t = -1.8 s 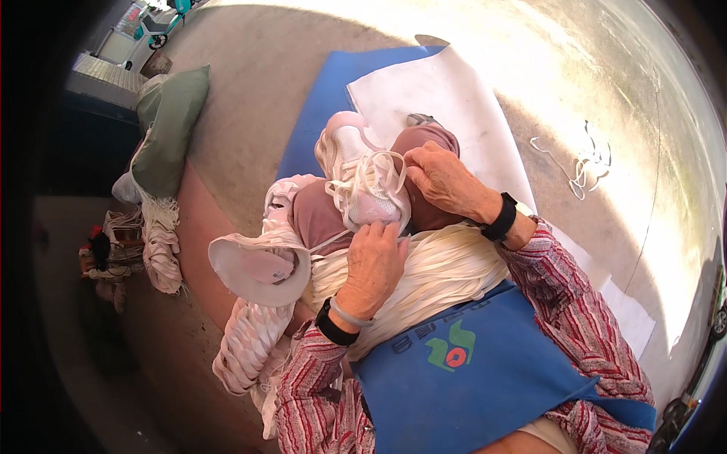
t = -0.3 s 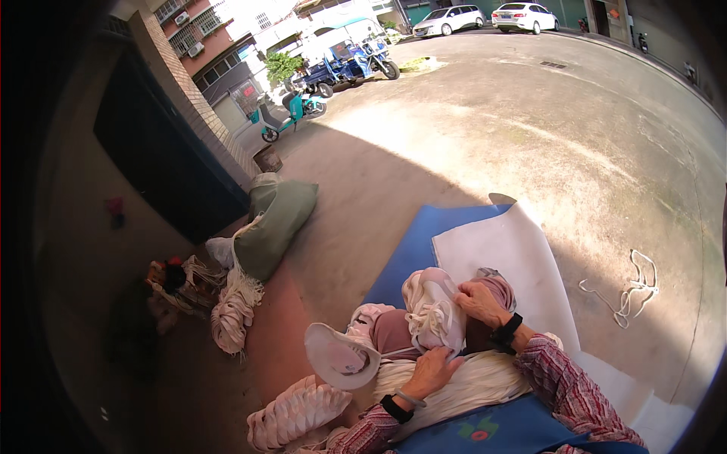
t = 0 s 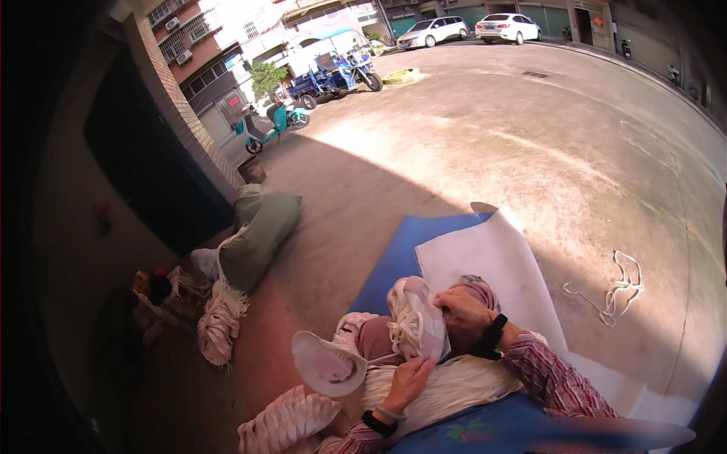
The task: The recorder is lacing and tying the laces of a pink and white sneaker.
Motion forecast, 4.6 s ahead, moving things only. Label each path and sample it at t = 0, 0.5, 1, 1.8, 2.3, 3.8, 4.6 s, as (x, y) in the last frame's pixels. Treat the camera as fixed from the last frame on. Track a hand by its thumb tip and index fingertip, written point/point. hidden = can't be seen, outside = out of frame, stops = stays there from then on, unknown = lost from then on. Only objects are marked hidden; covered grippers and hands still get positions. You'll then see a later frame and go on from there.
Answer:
pink and white sneaker upper: (417, 321) (372, 331) (340, 365) (364, 359) (358, 377) (317, 369) (317, 369)
pink and white sneaker upper: hidden (417, 324) (414, 316) (396, 318) (396, 318) (408, 318) (410, 318)
stack of laced sneaker uppers: (337, 354) (337, 354) (337, 354) (332, 339) (333, 338) (350, 331) (350, 331)
left hand: (431, 359)/(429, 367) (338, 347)/(355, 337) (319, 358)/(324, 355) (315, 361)/(321, 365) (322, 360)/(323, 360) (389, 335)/(382, 330) (403, 343)/(396, 341)
right hand: (436, 300)/(437, 309) (417, 314)/(416, 313) (421, 323)/(418, 315) (381, 345)/(372, 341) (376, 367)/(356, 363) (416, 312)/(426, 307) (428, 326)/(432, 316)

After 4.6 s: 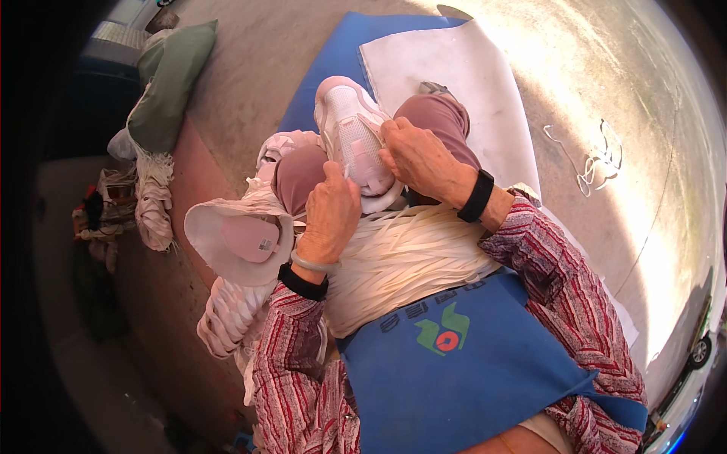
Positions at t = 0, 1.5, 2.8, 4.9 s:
bundle of cream shoelaces: (409, 259) (409, 259) (417, 240) (402, 260)
left hand: (349, 178)/(338, 176) (368, 199)/(350, 149) (479, 249)/(490, 218) (247, 164)/(267, 141)
right hand: (385, 152)/(391, 138) (383, 162)/(390, 142) (524, 210)/(517, 203) (424, 175)/(423, 183)

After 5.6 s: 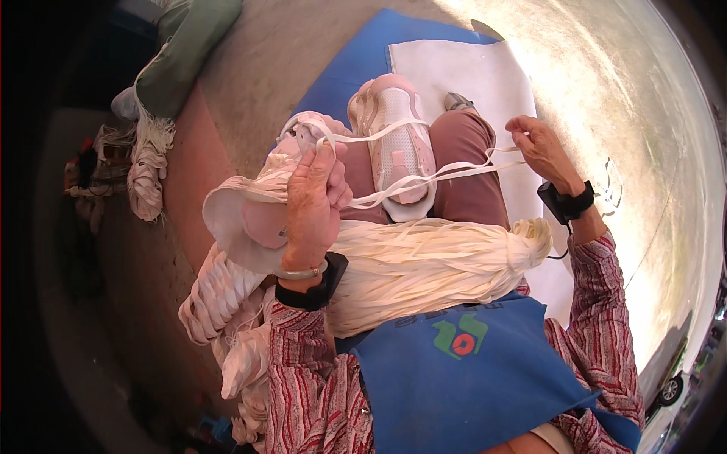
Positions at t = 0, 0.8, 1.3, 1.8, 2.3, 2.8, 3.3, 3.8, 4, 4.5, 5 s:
pink and white sneaker upper: (400, 145) (400, 145) (400, 145) (400, 145) (400, 145) (400, 145) (400, 145) (400, 145) (400, 145) (403, 160) (402, 158)
white flat shoelace: (403, 185) (384, 170) (371, 196) (391, 203) (387, 203) (407, 204) (406, 207) (405, 218) stops
left hand: (323, 149)/(340, 148) (342, 189)/(365, 187) (317, 150)/(331, 136) (228, 190)/(227, 162) (355, 177)/(345, 166) (361, 171)/(356, 171) (184, 209)/(186, 191) (383, 161)/(375, 156) (386, 157)/(378, 150) (392, 151)/(389, 144) (391, 149)/(389, 143)
right hand: (514, 125)/(510, 126) (378, 189)/(383, 210) (395, 215)/(403, 224) (473, 138)/(469, 144) (411, 173)/(432, 163) (444, 160)/(450, 158) (446, 147)/(447, 130) (426, 139)/(428, 137) (423, 142)/(425, 137) (422, 146)/(422, 141) (417, 144)/(419, 140)

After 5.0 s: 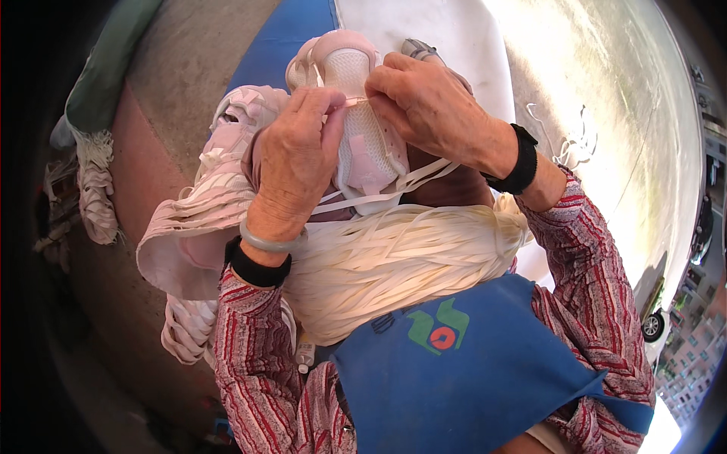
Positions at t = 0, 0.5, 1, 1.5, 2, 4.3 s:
white flat shoelace: (369, 199) (372, 196) (365, 198) (364, 198) (356, 196) (169, 209)
left hand: (342, 110)/(338, 103) (339, 108)/(338, 99) (335, 119)/(324, 109) (338, 106)/(331, 99) (306, 126)/(303, 132) unknown
right hand: (376, 99)/(378, 94) (376, 101)/(379, 96) (366, 105)/(358, 95) (372, 96)/(360, 79) (350, 108)/(336, 92) (450, 47)/(436, 53)

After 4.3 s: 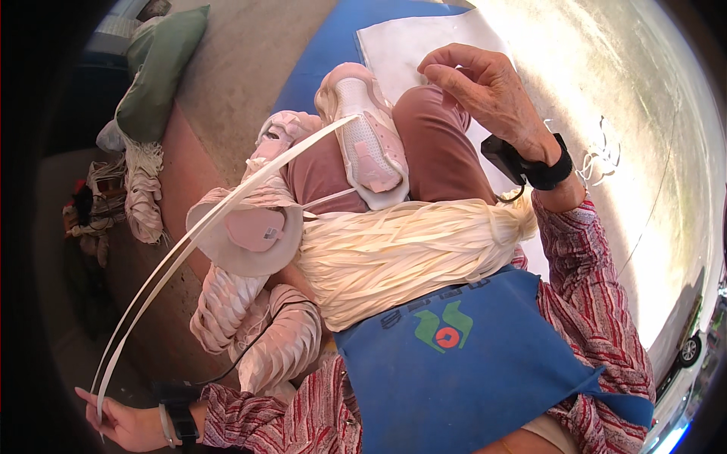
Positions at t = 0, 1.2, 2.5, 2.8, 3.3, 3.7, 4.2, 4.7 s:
white flat shoelace: (222, 207) (373, 165) (360, 113) stops
right hand: (429, 78)/(424, 83) (374, 123)/(355, 155) (397, 107)/(388, 96) (386, 108)/(387, 103) (407, 94)/(391, 83) (390, 106)/(388, 107) (386, 106)/(388, 108) (382, 108)/(387, 108)

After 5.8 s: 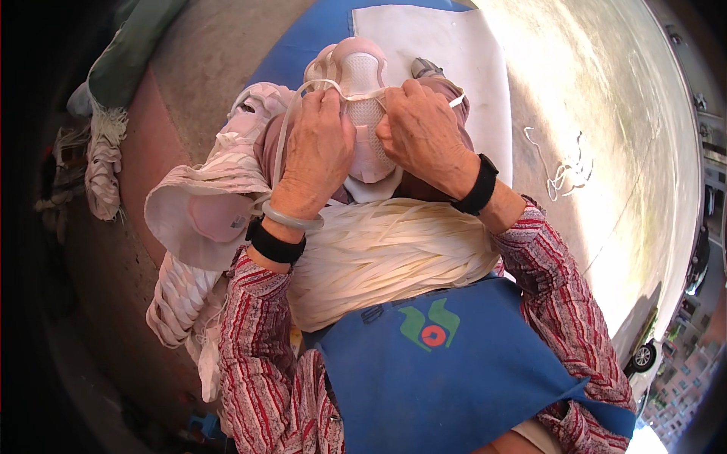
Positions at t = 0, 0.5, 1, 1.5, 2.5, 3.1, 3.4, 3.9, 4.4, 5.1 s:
white flat shoelace: (361, 96) (362, 97) (372, 93) (370, 101) (350, 100) (338, 91) (334, 88) (337, 90) (333, 90) (352, 194)
left hand: (346, 117)/(335, 92) (370, 108)/(345, 86) (376, 105)/(355, 100) (369, 119)/(356, 110) (341, 129)/(330, 98) (328, 113)/(328, 97) (336, 116)/(331, 95) (330, 118)/(338, 101) (332, 113)/(330, 97) (360, 128)/(383, 148)
right hand: (385, 123)/(395, 106) (394, 112)/(386, 100) (394, 116)/(393, 103) (396, 119)/(389, 110) (353, 165)/(358, 165) (352, 113)/(362, 112) (348, 114)/(361, 111) (349, 115)/(365, 113) (342, 114)/(354, 112) (371, 308)/(393, 302)

